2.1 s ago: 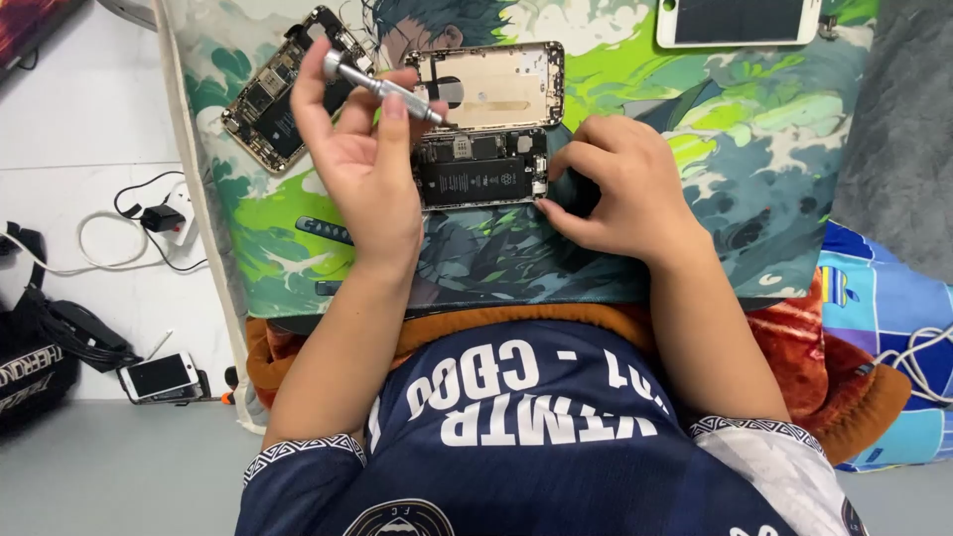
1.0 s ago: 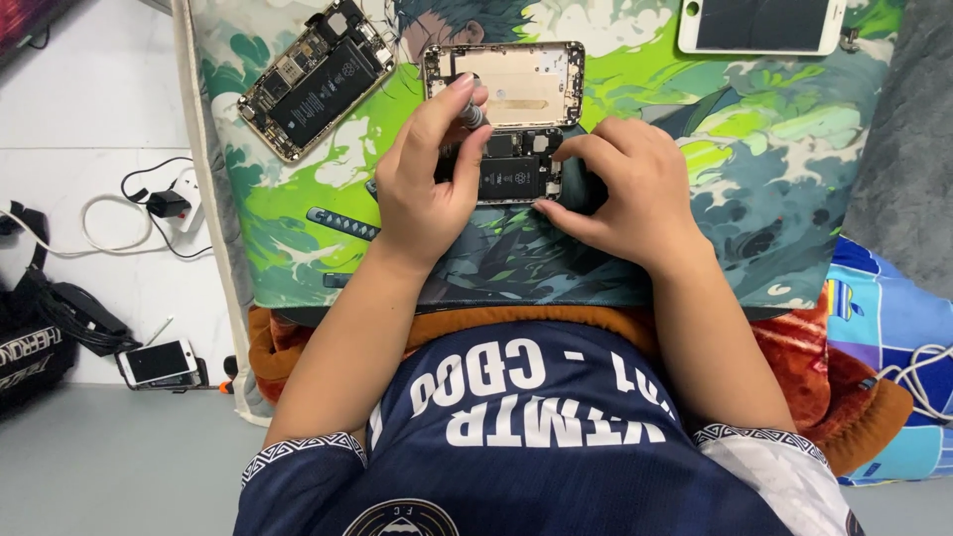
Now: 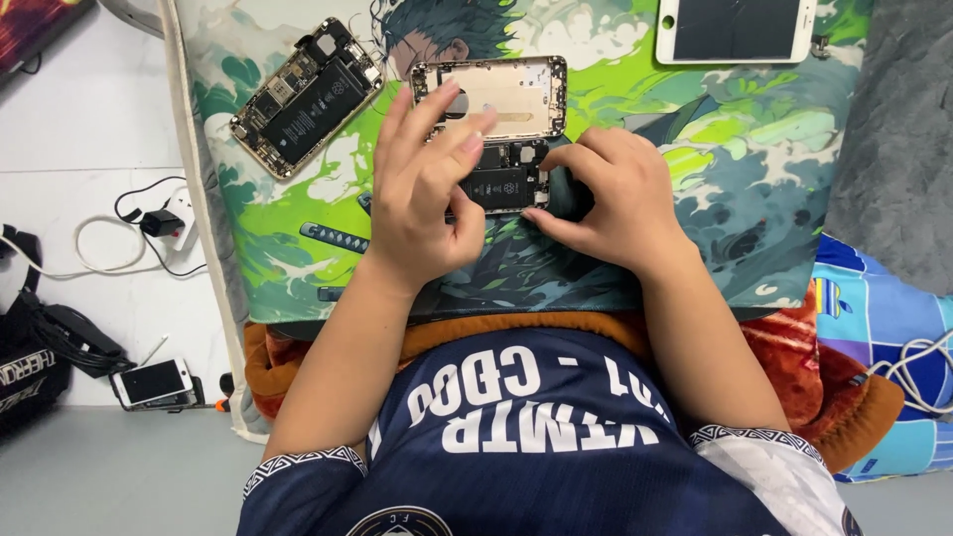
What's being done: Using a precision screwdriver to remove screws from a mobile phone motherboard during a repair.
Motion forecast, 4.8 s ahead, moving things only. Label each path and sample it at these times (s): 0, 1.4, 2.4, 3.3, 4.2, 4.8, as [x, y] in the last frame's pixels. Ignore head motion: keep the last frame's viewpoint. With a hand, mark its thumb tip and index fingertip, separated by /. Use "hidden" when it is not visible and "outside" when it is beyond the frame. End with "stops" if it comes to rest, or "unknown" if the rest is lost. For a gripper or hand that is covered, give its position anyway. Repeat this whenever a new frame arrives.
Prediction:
silver precision screwdriver: hidden [447, 135] [487, 137] hidden [466, 122] [508, 153]
left hand: [458, 176]/[478, 153] [469, 152]/[410, 100] [496, 145]/[486, 99] [490, 176]/[529, 133] [485, 142]/[442, 89] [522, 168]/[489, 118]
right hand: [531, 209]/[551, 169] [591, 162]/[577, 187] [551, 172]/[555, 170] [551, 169]/[553, 169] [554, 171]/[558, 168] [542, 170]/[541, 172]

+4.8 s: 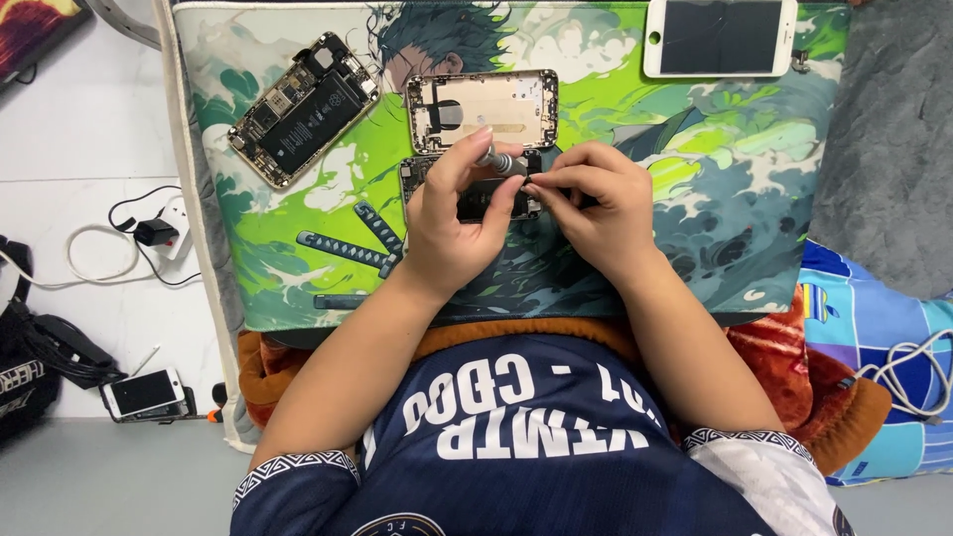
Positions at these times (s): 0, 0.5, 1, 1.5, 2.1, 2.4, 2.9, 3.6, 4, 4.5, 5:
silver precision screwdriver: [502, 162] [486, 151] hidden hidden [510, 159] [482, 146] [493, 150] [500, 160] [488, 156] [495, 160] [495, 163]
left hand: [516, 176]/[483, 128] [502, 164]/[479, 116] [517, 175]/[518, 136] [506, 206]/[545, 176] [516, 171]/[520, 132] [499, 164]/[473, 111] [504, 166]/[488, 116] [512, 174]/[486, 120] [508, 178]/[464, 122] [512, 176]/[474, 124] [511, 180]/[473, 128]
right hand: [536, 178]/[535, 180] [580, 157]/[567, 182] [558, 172]/[567, 174] [579, 157]/[566, 175] [547, 173]/[547, 175] [545, 177]/[542, 179] [541, 181]/[540, 183] [540, 181]/[537, 183] [540, 180]/[539, 180] stops

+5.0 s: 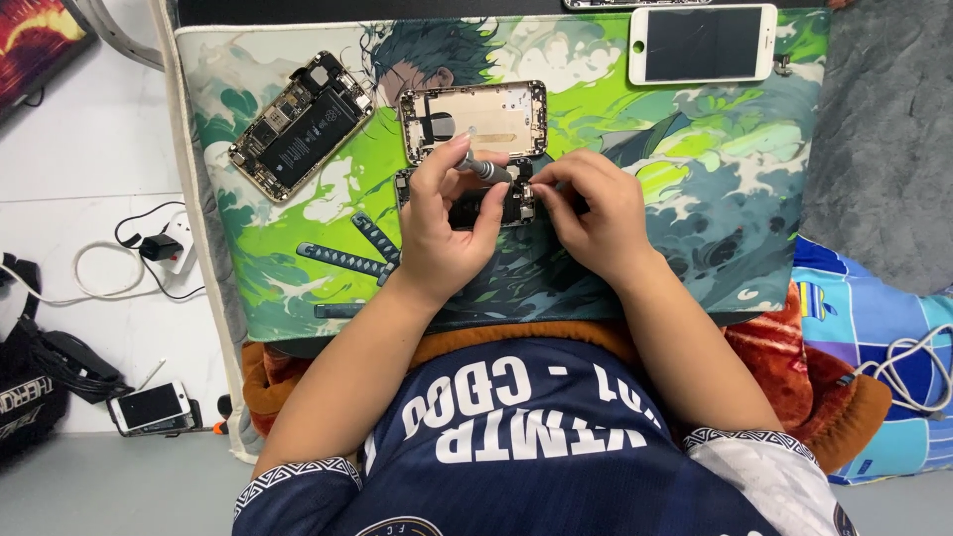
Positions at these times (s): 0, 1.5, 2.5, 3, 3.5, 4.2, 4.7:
silver precision screwdriver: [485, 170] hidden [509, 172] [522, 176] [509, 170] [490, 161] [490, 161]
left hand: [502, 186]/[462, 137] [512, 221]/[558, 183] [517, 181]/[503, 148] [525, 188]/[530, 157] [528, 203]/[555, 176] [505, 178]/[464, 126] [507, 177]/[461, 125]

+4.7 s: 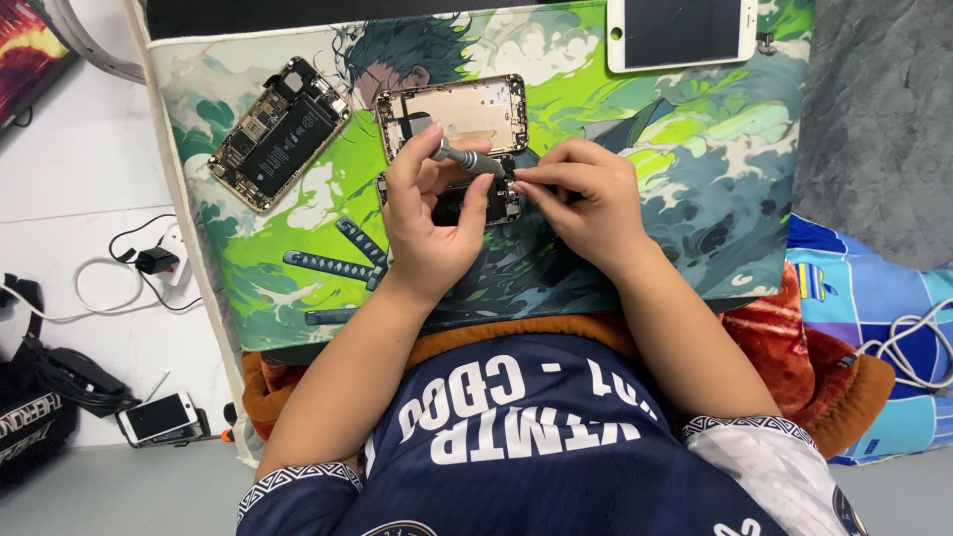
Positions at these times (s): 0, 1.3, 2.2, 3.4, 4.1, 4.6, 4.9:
silver precision screwdriver: [469, 159] [476, 166] [497, 176] [506, 170] [507, 176] [509, 180] [502, 173]
left hand: [489, 175]/[437, 125] [493, 178]/[451, 134] [509, 185]/[503, 150] [513, 178]/[516, 147] [522, 184]/[541, 161] [501, 213]/[540, 177] [498, 209]/[533, 168]
right hand: [522, 178]/[518, 173] [522, 181]/[520, 181] [541, 155]/[534, 156] [535, 163]/[536, 160] [535, 168]/[540, 168] stops

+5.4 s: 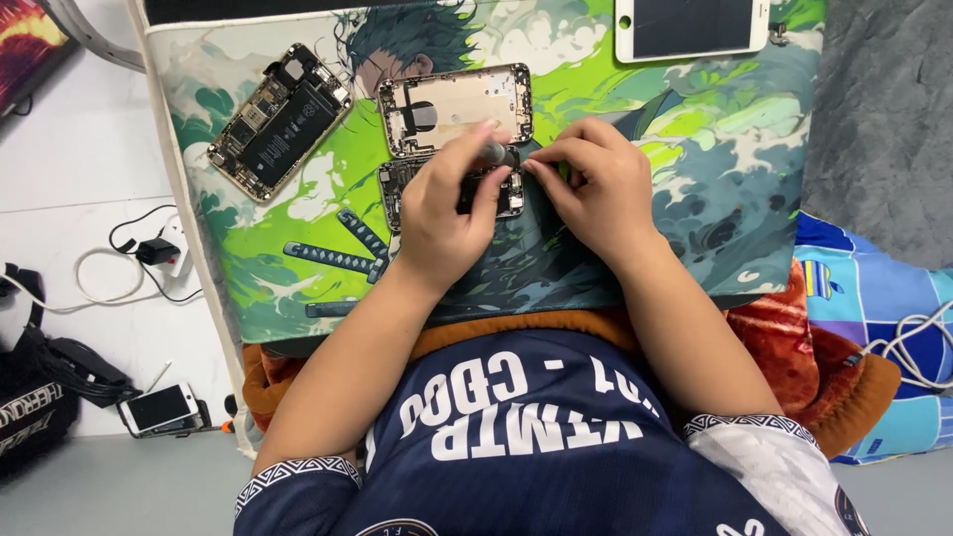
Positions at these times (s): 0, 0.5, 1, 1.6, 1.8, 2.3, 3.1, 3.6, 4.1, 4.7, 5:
silver precision screwdriver: [494, 153] [475, 148] [442, 137] [451, 148] [469, 168] [501, 180] hidden hidden [445, 148] [471, 158] [461, 157]
left hand: [504, 164]/[489, 119] [493, 163]/[453, 112] [463, 161]/[401, 103] [474, 165]/[409, 116] [488, 181]/[450, 137] [511, 190]/[506, 156] [497, 220]/[543, 194] [518, 192]/[526, 160] [467, 166]/[408, 114] [494, 172]/[442, 124] [481, 170]/[424, 126]
right hand: [536, 159]/[537, 159] [532, 163]/[531, 160] [526, 178]/[525, 170] [534, 161]/[532, 161] [547, 145]/[542, 148] [537, 157]/[540, 156] [536, 161]/[539, 161] [537, 160]/[537, 162] [530, 167]/[531, 166] [523, 177]/[521, 174] [532, 165]/[528, 166]

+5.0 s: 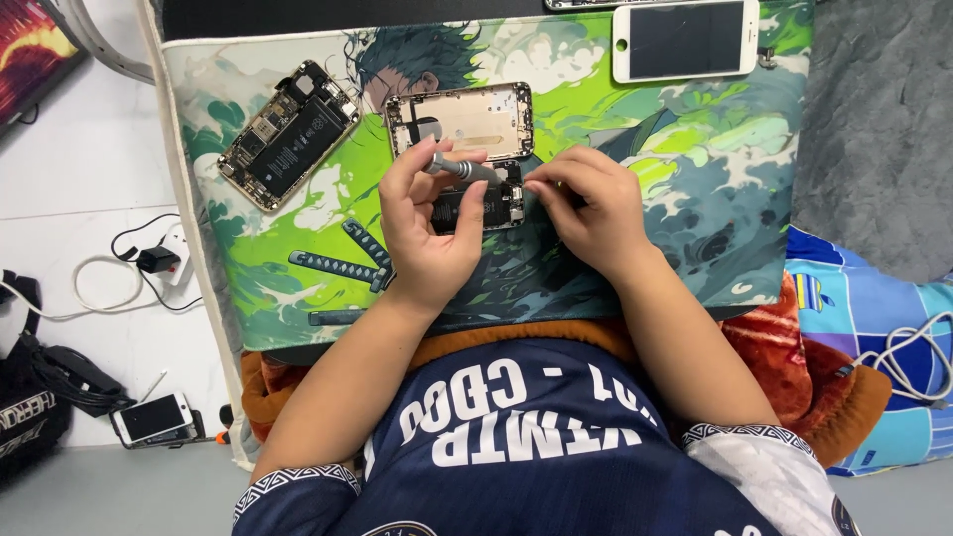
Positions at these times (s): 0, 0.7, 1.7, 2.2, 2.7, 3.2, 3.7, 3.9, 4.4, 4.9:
silver precision screwdriver: [465, 170] [481, 187] [511, 191] [522, 205] [495, 189] [466, 172] [468, 175] [472, 177] [472, 186] [496, 187]
left hand: [483, 183]/[430, 140] [497, 198]/[472, 164] [520, 198]/[521, 167] [511, 234]/[551, 217] [499, 235]/[540, 203] [483, 186]/[438, 139] [486, 190]/[436, 144] [492, 192]/[440, 147] [488, 193]/[464, 159] [502, 195]/[501, 163]
right hand: [532, 179]/[528, 179] [539, 166]/[540, 168] [536, 175]/[539, 177] [535, 175]/[540, 179] [533, 177]/[538, 179] [535, 177]/[536, 176] [522, 193]/[525, 195] [521, 194]/[523, 196] [537, 172]/[531, 174] [530, 183]/[537, 185]

